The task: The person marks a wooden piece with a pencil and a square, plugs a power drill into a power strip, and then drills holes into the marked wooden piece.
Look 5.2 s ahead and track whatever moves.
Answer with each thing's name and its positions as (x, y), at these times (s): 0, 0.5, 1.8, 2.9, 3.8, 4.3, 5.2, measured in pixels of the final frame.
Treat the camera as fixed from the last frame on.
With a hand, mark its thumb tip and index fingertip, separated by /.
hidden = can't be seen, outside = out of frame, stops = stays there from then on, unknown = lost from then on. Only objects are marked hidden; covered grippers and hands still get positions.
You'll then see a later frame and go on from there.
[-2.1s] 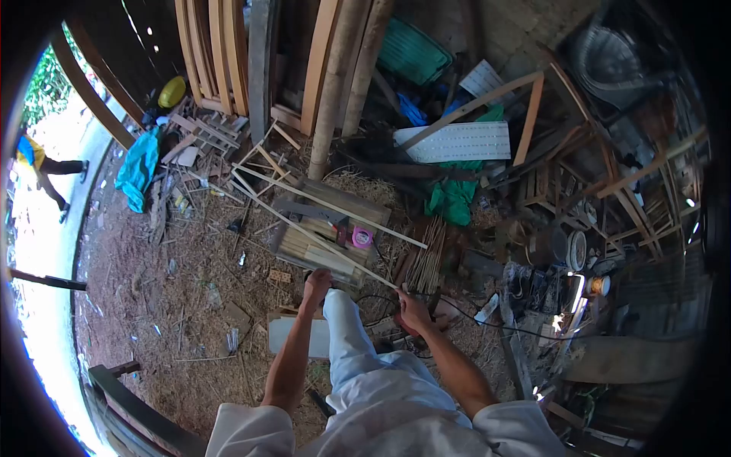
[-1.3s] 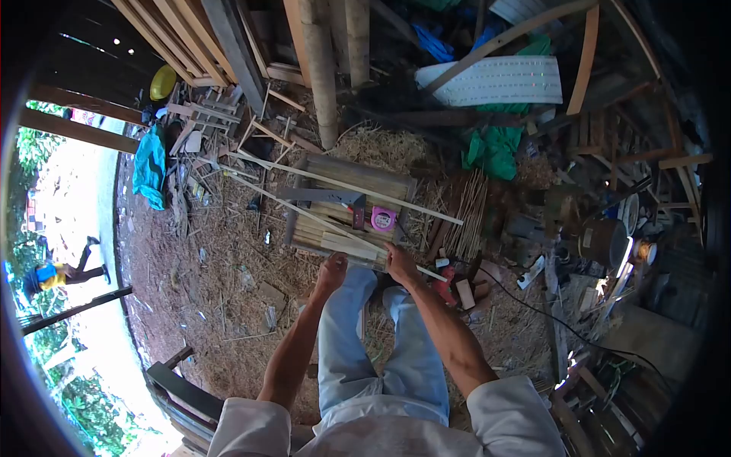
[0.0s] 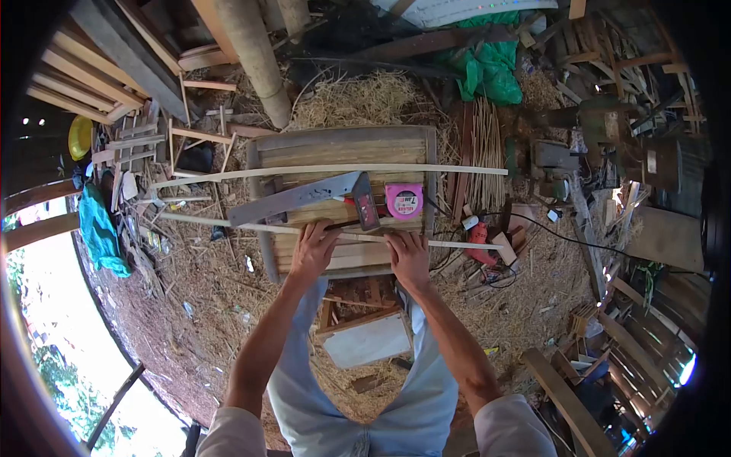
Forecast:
long bamboo strip: (326, 234) (334, 230) (307, 149) (327, 159) stops
left hand: (336, 241)/(340, 230) (330, 238)/(341, 226) (322, 145)/(329, 137) (348, 259)/(348, 238) (341, 256)/(340, 244) (331, 255)/(332, 243) (321, 246)/(314, 227)
right hand: (390, 244)/(389, 233) (398, 240)/(388, 228) (400, 150)/(388, 142) (395, 252)/(398, 228) (406, 246)/(408, 238) (410, 242)/(408, 236) (411, 248)/(411, 237)

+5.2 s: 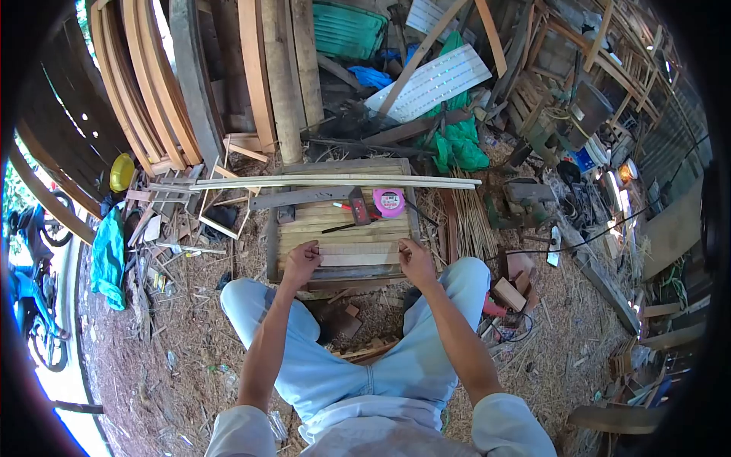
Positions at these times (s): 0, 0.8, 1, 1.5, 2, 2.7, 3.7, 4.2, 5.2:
short marked wooden slat: (359, 248) (359, 237) (359, 235) (361, 238) (327, 238) (361, 244) (361, 233) (373, 234) (369, 221)
short plain wooden slat: (359, 259) (359, 243) (359, 243) (361, 244) (334, 243) (379, 247) (363, 243) stops
black pencil: (340, 227) (340, 227) (340, 227) (340, 227) (335, 230) (436, 210) (424, 228) (429, 220) (440, 214)
left hand: (321, 255)/(316, 239) (322, 240)/(320, 231) (319, 238)/(317, 229) (324, 244)/(327, 234) (301, 241)/(300, 231) (335, 245)/(340, 229) (348, 232)/(358, 219) (361, 229)/(370, 234) (338, 229)/(338, 229)
right hand: (403, 253)/(401, 239) (398, 237)/(400, 227) (398, 233)/(400, 226) (413, 219)/(409, 208) (349, 222)/(348, 221) (441, 199)/(433, 211) (392, 224)/(393, 216) (400, 214)/(399, 208) (408, 208)/(411, 201)

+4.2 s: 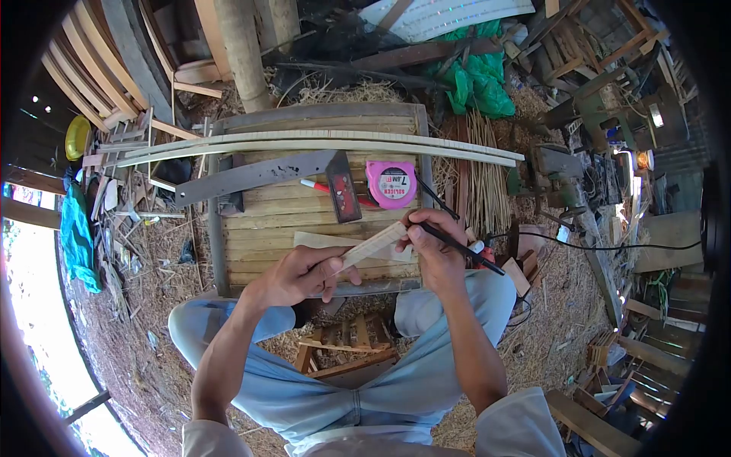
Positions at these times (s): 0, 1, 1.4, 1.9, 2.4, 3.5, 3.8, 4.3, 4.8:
short marked wooden slat: (363, 249) (357, 215) (281, 231) (331, 237) (352, 232) (353, 249) (335, 251) stops
black pencil: (459, 247) (473, 222) (416, 208) (357, 209) (376, 214) stops
left hand: (344, 261)/(359, 250) (308, 236)/(308, 228) (231, 183)/(244, 175) (273, 197)/(276, 190) (268, 230)/(261, 217) (323, 267)/(331, 247) (388, 288)/(398, 275) (455, 284)/(459, 277) (442, 260)/(442, 260)
right hand: (412, 228)/(412, 213) (424, 206)/(430, 192) (392, 224)/(398, 217) (384, 240)/(385, 224) (424, 245)/(421, 224) (392, 238)/(406, 229) (479, 261)/(483, 253) (496, 279)/(494, 271) (457, 259)/(457, 260)

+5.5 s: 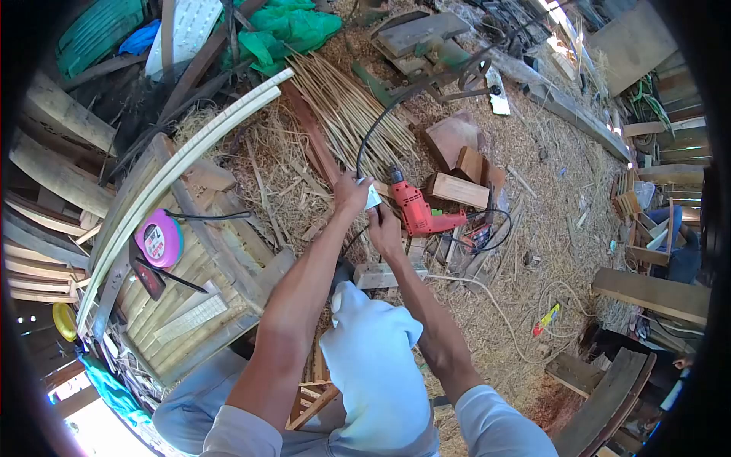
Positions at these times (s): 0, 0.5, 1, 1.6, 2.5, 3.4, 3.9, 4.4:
white power strip: (383, 274) (383, 274) (375, 228) (352, 193) (362, 223) (370, 219) (361, 217) (363, 216)
white socket on black cable: (370, 195) (353, 160) (353, 153) stops
left hand: (371, 176)/(357, 174) (356, 157)/(329, 149) (349, 191)/(339, 201) (319, 155)/(348, 161) (365, 187)/(358, 179) (370, 193)/(362, 183) (366, 190)/(355, 179) (374, 193)/(358, 183)
right hand: (370, 207)/(371, 205) (392, 216)/(395, 208) (388, 235)/(391, 204) (356, 204)/(376, 207) (376, 218)/(379, 214) (378, 220)/(383, 219) (383, 213)/(382, 212) (436, 226)/(435, 205)

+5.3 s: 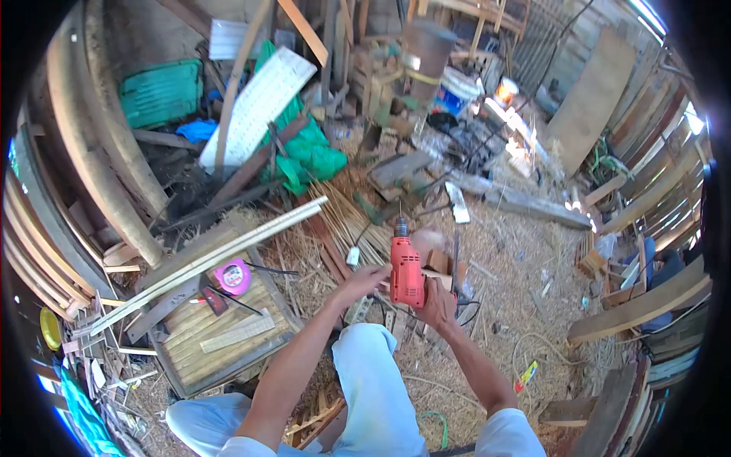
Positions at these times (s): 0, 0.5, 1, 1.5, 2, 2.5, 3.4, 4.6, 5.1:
short marked wooden slat: (238, 335) (238, 335) (238, 335) (238, 335) (240, 333) (232, 331) (206, 345) (216, 336) (200, 318)
red power drill: (407, 272) (273, 249) (197, 256) (243, 281) (242, 289) (260, 280) (261, 304) (228, 279) (181, 244)
left hand: (391, 267)/(386, 273) (257, 267)/(255, 245) (135, 306)/(142, 285) (197, 355)/(187, 346) (227, 348)/(221, 331) (205, 349)/(203, 336) (181, 339)/(199, 351) (201, 352)/(201, 340) (164, 316)/(177, 300)
right hand: (416, 297)/(425, 278) (299, 283)/(296, 235) (201, 304)/(205, 257) (254, 317)/(244, 290) (253, 323)/(244, 297) (265, 321)/(259, 293) (269, 364)/(267, 318) (224, 335)/(233, 289) (183, 301)/(190, 253)

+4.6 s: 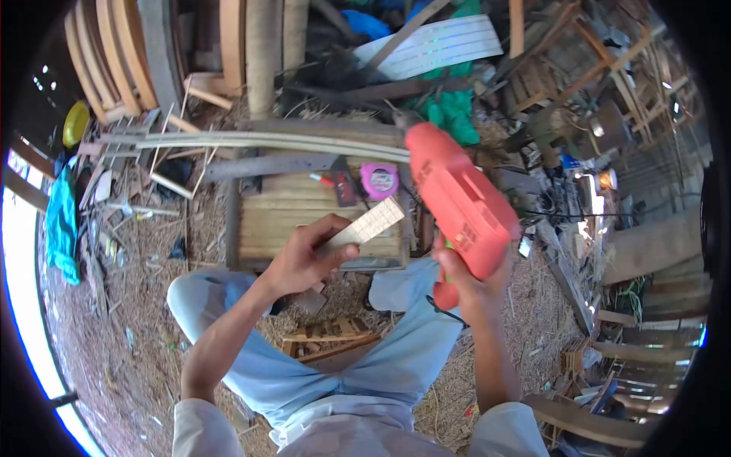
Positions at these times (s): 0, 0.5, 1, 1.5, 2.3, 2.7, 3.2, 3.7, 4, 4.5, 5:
short marked wooden slat: (356, 232) (406, 224) (387, 230) (356, 223) (320, 241) (329, 228) (348, 232) (339, 261) (317, 233) (302, 232) (299, 232)
red power drill: (459, 200) (496, 157) (490, 179) (463, 195) (410, 206) (425, 200) (433, 203) (398, 211) (418, 215) (416, 245) (398, 234)
left hand: (356, 246)/(352, 231) (416, 201)/(420, 190) (379, 175)/(413, 206) (324, 174)/(362, 193) (281, 220)/(312, 217) (294, 201)/(317, 210) (318, 205)/(345, 210) (356, 269)/(342, 242) (314, 241)/(306, 232) (305, 237)/(313, 223) (305, 235)/(316, 220)
right hand: (438, 250)/(467, 213) (474, 207)/(500, 170) (472, 230)/(499, 187) (442, 243)/(469, 200) (394, 251)/(421, 205) (410, 245)/(432, 204) (420, 249)/(445, 216) (399, 260)/(413, 218) (418, 254)/(430, 215) (424, 280)/(430, 244) (416, 266)/(418, 223)

